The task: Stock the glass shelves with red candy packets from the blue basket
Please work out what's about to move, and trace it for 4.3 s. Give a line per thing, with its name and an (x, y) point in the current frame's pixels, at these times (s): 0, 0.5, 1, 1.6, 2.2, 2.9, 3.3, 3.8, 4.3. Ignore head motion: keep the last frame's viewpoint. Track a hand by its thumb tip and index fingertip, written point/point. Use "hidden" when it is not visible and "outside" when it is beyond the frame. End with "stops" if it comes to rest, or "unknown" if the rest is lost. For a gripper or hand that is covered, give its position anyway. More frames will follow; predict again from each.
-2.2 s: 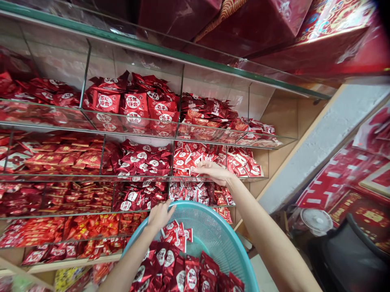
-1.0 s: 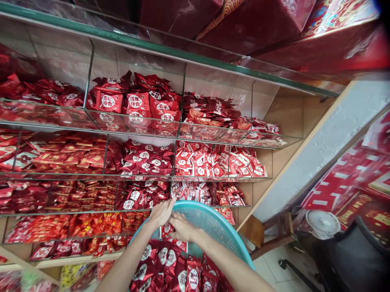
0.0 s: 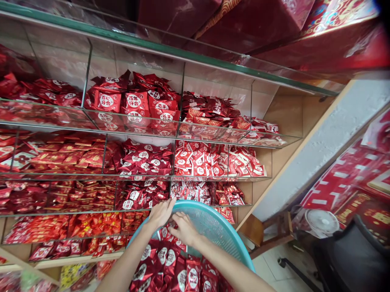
small red and white candy packet: hidden hidden hidden (199, 162) (188, 211) (186, 224) stops
right hand: (170, 229)/(169, 223) (171, 228)/(167, 226) (200, 171)/(197, 167) (195, 172)/(195, 166) (192, 200)/(193, 203) (190, 222)/(193, 224) (189, 224)/(191, 224) (192, 173)/(193, 177) (184, 163)/(190, 173)

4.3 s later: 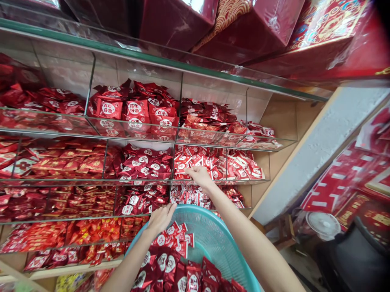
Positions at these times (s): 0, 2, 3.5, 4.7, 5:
small red and white candy packet: hidden hidden (198, 212) (179, 225) (175, 225)

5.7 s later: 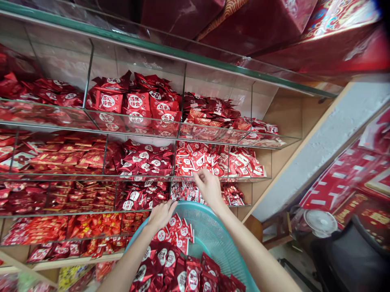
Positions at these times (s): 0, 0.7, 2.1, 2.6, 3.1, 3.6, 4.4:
small red and white candy packet: hidden (206, 159) (185, 215) (191, 222) (186, 220) (183, 219) (183, 219)
right hand: (196, 175)/(196, 179) (209, 165)/(204, 151) (188, 208)/(188, 210) (194, 216)/(197, 218) (188, 215)/(190, 219) (183, 214)/(185, 219) (194, 168)/(204, 162)

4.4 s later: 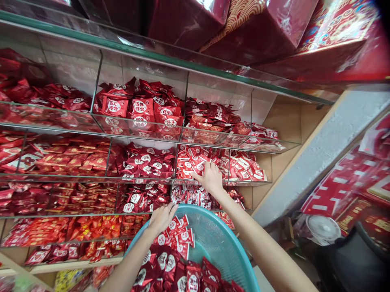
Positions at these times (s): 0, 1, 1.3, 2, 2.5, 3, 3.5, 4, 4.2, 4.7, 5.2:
small red and white candy packet: hidden (193, 184) (184, 232) (187, 239) (179, 242) (178, 247) stops
small red and white candy packet: hidden hidden hidden hidden hidden hidden hidden (204, 168) (206, 167) (206, 178) (190, 197)
right hand: (195, 171)/(205, 165) (200, 187)/(199, 189) (187, 230)/(189, 233) (194, 242)/(188, 240) (186, 242)/(177, 243) (186, 240)/(181, 235) (202, 165)/(202, 169) (202, 162)/(204, 165) (204, 165)/(207, 168) (206, 179)/(203, 178) (202, 206)/(197, 203)

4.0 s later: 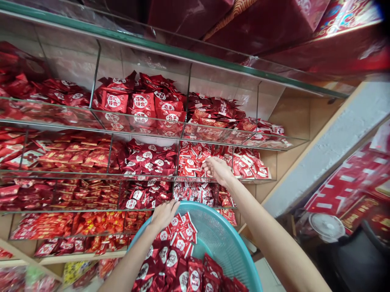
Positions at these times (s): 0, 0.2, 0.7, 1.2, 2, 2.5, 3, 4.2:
small red and white candy packet: (206, 165) (209, 164) (209, 175) (192, 195) (183, 211) (182, 212) (180, 210) hidden
right hand: (204, 159)/(206, 162) (206, 162)/(210, 165) (209, 176)/(205, 176) (204, 203)/(199, 201) (189, 207)/(191, 208) (189, 206)/(191, 210) (181, 219)/(178, 204) unknown

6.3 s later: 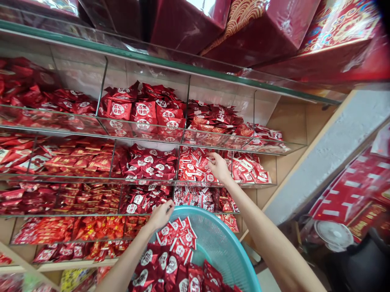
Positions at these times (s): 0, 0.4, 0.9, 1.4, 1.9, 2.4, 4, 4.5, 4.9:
blue plastic basket: (194, 259) (194, 259) (192, 264) (192, 263) (193, 263) (192, 261) (192, 265) stops
small red and white candy packet: (210, 160) (217, 179) (183, 223) (180, 224) hidden hidden hidden hidden hidden
small red and white candy packet: hidden hidden hidden hidden hidden hidden (183, 215) (186, 224) (186, 224)
right hand: (210, 162)/(207, 154) (217, 186)/(212, 185) (191, 221)/(186, 223) (184, 220)/(181, 221) (179, 220)/(176, 219) (180, 234)/(173, 232) (190, 211)/(190, 214) (175, 253)/(175, 246) (197, 241)/(203, 250)

